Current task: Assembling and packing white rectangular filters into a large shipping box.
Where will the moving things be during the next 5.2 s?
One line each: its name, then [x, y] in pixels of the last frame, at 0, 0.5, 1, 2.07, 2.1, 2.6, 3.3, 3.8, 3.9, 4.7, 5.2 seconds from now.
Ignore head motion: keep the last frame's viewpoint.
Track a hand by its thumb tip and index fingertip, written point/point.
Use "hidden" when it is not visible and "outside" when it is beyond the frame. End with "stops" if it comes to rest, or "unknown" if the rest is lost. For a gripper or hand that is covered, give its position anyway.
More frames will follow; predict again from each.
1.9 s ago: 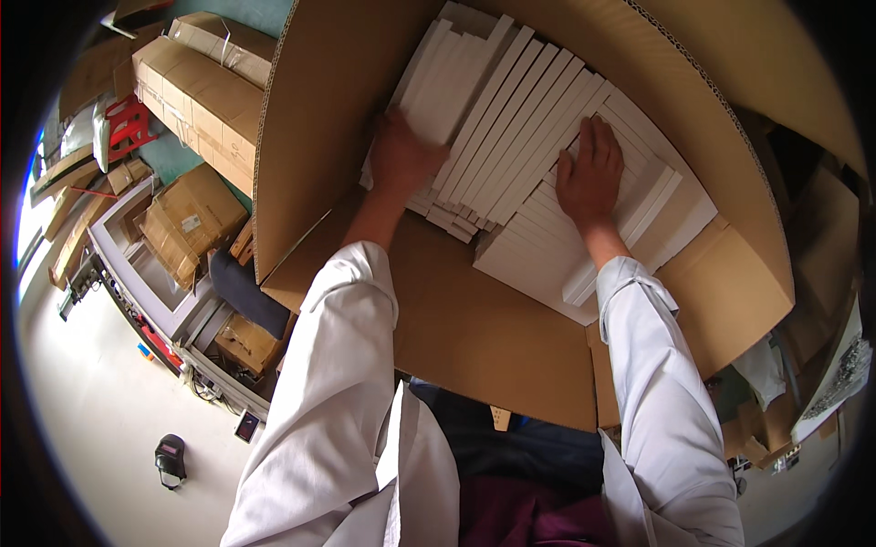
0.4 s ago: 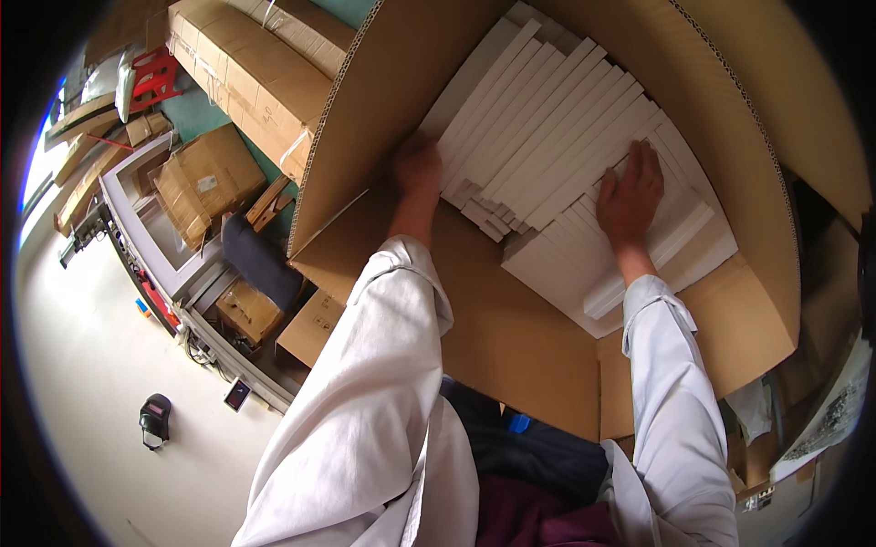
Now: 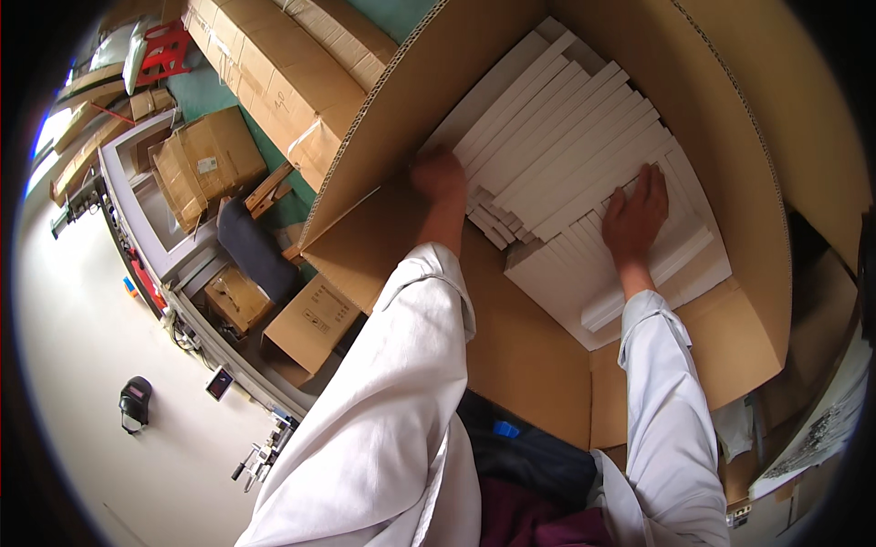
row of white rectangular filters: [563, 148] [563, 148] [563, 148] [563, 148] [563, 148] [563, 148] [568, 145] [562, 136] [545, 131] [559, 139] [559, 139]
long white rectangular filter: [485, 90] [517, 95] [503, 83] [503, 66] [505, 65] [495, 75] [499, 70] stops
left hand: [431, 149]/[428, 153] [425, 141]/[428, 137] [432, 131]/[431, 128] [474, 118]/[455, 123] [477, 119]/[457, 125] [453, 134]/[441, 137] [445, 154]/[428, 153] [461, 126]/[441, 147] [456, 124]/[439, 144] [457, 126]/[430, 139] [458, 130]/[429, 124]

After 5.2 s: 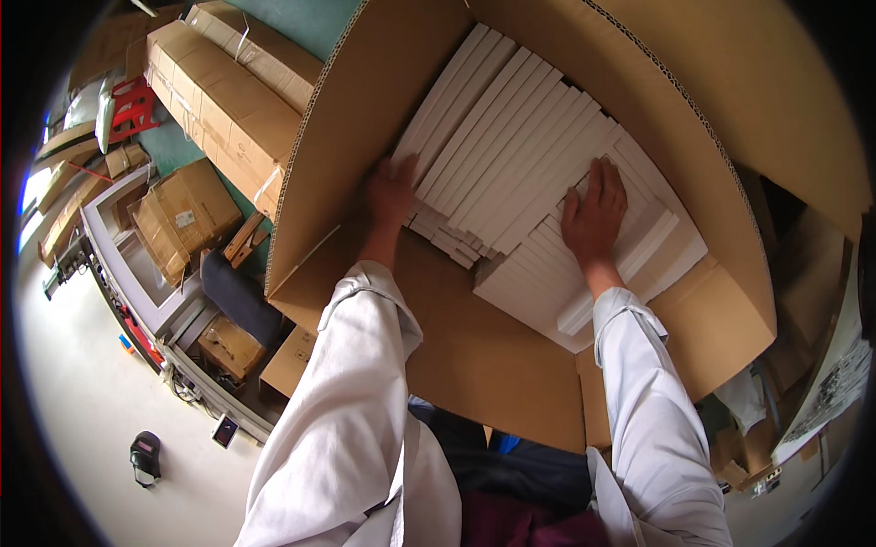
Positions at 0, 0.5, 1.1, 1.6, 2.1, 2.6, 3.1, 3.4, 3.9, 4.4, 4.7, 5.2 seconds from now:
long white rectangular filter: [438, 92] [451, 95] [440, 94] [439, 98] [437, 94] [428, 108] stops
left hand: [417, 159]/[389, 157] [416, 167]/[393, 163] [416, 159]/[386, 164] [410, 162]/[392, 186] [480, 116]/[450, 110] [480, 139]/[448, 124] [440, 200]/[434, 210] [454, 192]/[459, 200] [458, 168]/[431, 146] [478, 128]/[458, 115] [487, 137]/[464, 119] [472, 147]/[444, 130]

